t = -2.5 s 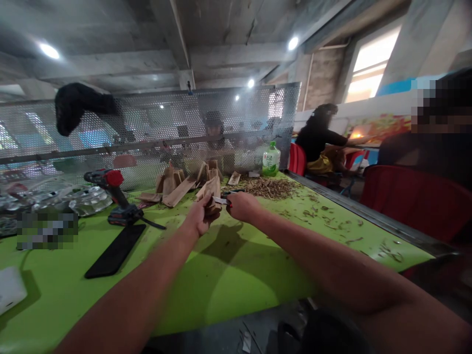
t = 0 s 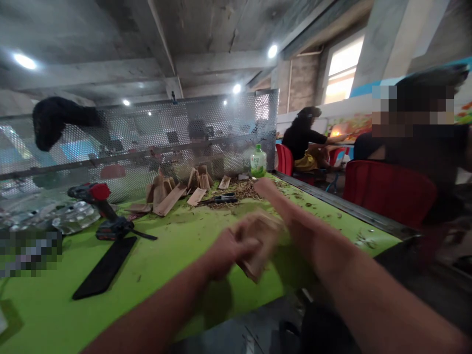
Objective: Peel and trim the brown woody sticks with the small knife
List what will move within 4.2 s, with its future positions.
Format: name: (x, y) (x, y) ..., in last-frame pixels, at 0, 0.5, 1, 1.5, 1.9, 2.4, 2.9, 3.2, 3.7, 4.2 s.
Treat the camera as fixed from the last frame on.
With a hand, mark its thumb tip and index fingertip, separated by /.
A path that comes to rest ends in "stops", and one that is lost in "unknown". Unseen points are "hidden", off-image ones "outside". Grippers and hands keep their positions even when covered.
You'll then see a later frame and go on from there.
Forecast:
brown flat wooden piece: (258, 243) (210, 203) (214, 202) (245, 214) (210, 203) (214, 203) (235, 210) (212, 204) (217, 204) (259, 237)
small knife with red handle: hidden (224, 199) (227, 197) (229, 195) (231, 194) (228, 193) (255, 183) (227, 197) (229, 194) hidden
left hand: (249, 227)/(246, 211) (213, 201)/(211, 196) (218, 200)/(214, 194) (247, 220)/(245, 204) (211, 199)/(210, 198) (217, 200)/(216, 192) (237, 215)/(235, 197) (215, 201)/(209, 193) (222, 202)/(217, 193) (254, 237)/(254, 210)
right hand: (246, 189)/(250, 185) (227, 201)/(228, 202) (230, 200)/(231, 200) (262, 183)/(262, 185) (230, 196)/(230, 199) (229, 196)/(230, 199) (256, 183)/(256, 185) (229, 198)/(229, 199) (231, 197)/(233, 197) (258, 182)/(260, 183)

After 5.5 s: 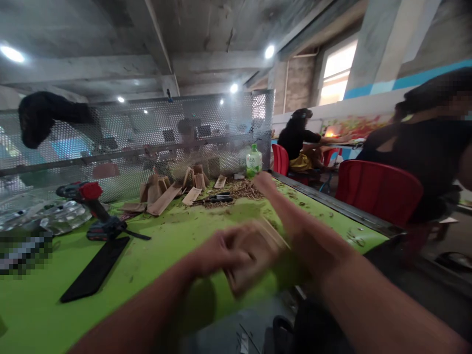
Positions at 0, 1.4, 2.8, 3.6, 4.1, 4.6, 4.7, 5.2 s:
brown flat wooden piece: (255, 256) (228, 216) (228, 207) (213, 206) (212, 205) (201, 200) (203, 201) (218, 206)
small knife with red handle: hidden (247, 180) (245, 181) (227, 191) (235, 184) (215, 202) (216, 202) (241, 181)
left hand: (251, 251)/(255, 226) (231, 216)/(230, 200) (229, 207)/(227, 197) (212, 199)/(211, 195) (213, 202)/(212, 197) (203, 196)/(201, 195) (204, 195)/(203, 195) (220, 206)/(220, 196)
right hand: (254, 179)/(254, 182) (245, 184)/(244, 186) (243, 188)/(243, 189) (226, 198)/(226, 200) (237, 190)/(236, 191) (216, 206)/(216, 207) (217, 203)/(218, 205) (242, 186)/(241, 187)

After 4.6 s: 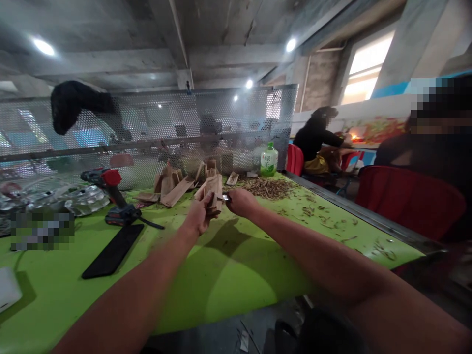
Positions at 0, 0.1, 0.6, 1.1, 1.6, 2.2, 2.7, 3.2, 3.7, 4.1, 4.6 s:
brown flat wooden piece: (214, 195) (216, 195) (232, 202) (217, 197) (223, 197) (245, 207) (218, 198) (257, 231) (219, 198) (223, 198) (270, 243)
small knife with red handle: (226, 198) (228, 197) (255, 178) (229, 196) (234, 194) (266, 176) (232, 193) (234, 191) (237, 190) (236, 191) hidden
left hand: (216, 190)/(213, 190) (218, 190)/(216, 190) (234, 202)/(233, 192) (218, 193)/(217, 188) (226, 195)/(223, 188) (246, 209)/(243, 197) (221, 195)/(219, 190) (259, 223)/(257, 207) (221, 194)/(219, 187) (226, 195)/(223, 188) (263, 229)/(261, 210)
right hand: (227, 202)/(228, 203) (229, 199)/(230, 201) (255, 183)/(253, 185) (232, 199)/(233, 200) (238, 196)/(238, 197) (265, 180)/(264, 180) (234, 195)/(235, 197) (254, 186)/(254, 188) (237, 192)/(236, 194) (238, 194)/(238, 195) (265, 179)/(265, 188)

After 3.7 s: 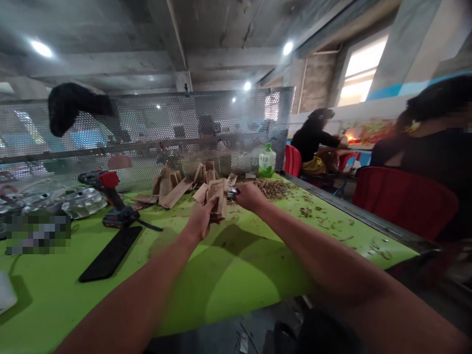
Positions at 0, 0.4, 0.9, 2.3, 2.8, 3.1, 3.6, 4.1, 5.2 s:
brown flat wooden piece: (217, 200) (221, 199) (268, 243) (213, 196) (213, 196) (276, 243) (213, 196) (221, 199) (204, 193)
small knife with red handle: (235, 191) (234, 192) hidden (240, 187) (225, 198) (229, 195) (235, 190) stops
left hand: (219, 195)/(217, 188) (224, 196)/(221, 189) (260, 230)/(258, 211) (214, 192)/(212, 190) (215, 191)/(213, 188) (261, 226)/(261, 209) (215, 192)/(214, 193) (223, 194)/(222, 190) (204, 190)/(203, 191)
right hand: (235, 193)/(234, 195) (236, 195)/(236, 196) (263, 180)/(263, 189) (239, 192)/(238, 194) (227, 201)/(227, 202) unknown

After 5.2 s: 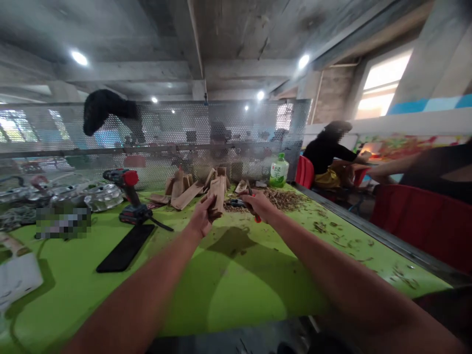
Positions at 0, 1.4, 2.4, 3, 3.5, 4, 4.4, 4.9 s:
brown flat wooden piece: (217, 198) (227, 219) (219, 201) (233, 207) (223, 206) (251, 228) (221, 203) (224, 208)
small knife with red handle: (246, 196) (243, 204) (228, 211) (260, 187) (233, 206) (230, 209) (228, 211) (233, 208)
left hand: (217, 195)/(215, 195) (228, 205)/(234, 214) (214, 194)/(217, 207) (230, 198)/(234, 208) (221, 197)/(225, 206) (247, 206)/(251, 216) (217, 195)/(220, 206) (222, 192)/(224, 206)
right hand: (240, 197)/(241, 200) (237, 208)/(234, 204) (233, 214)/(232, 218) (256, 194)/(256, 195) (235, 209)/(234, 212) (261, 195)/(261, 198) (232, 213)/(231, 214) (236, 209)/(236, 211)

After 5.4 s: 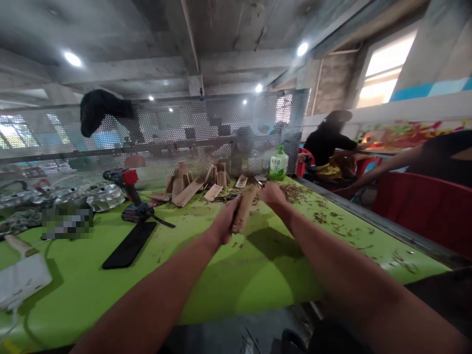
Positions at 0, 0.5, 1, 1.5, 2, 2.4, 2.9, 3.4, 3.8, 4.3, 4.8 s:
brown flat wooden piece: (244, 208) (220, 199) (227, 204) (228, 206) (226, 211) (229, 180) (211, 190) (217, 194) (223, 198) (254, 214) hidden
small knife with red handle: (261, 184) (229, 206) (236, 200) (255, 185) (243, 197) (254, 194) (245, 193) (231, 207) (236, 201) (268, 181) (233, 203)
left hand: (242, 197)/(248, 206) (217, 191)/(222, 199) (223, 191)/(227, 202) (227, 195)/(234, 202) (227, 201)/(232, 207) (227, 204)/(228, 191) (207, 190)/(212, 193) unknown
right hand: (260, 190)/(260, 192) (231, 209)/(231, 210) (237, 202)/(236, 204) (250, 191)/(246, 190) (237, 205)/(233, 200) (238, 188)/(242, 191) (229, 197)/(227, 198) (234, 209)/(233, 209) (239, 203)/(239, 204) (264, 187)/(264, 189) (235, 205)/(235, 207)

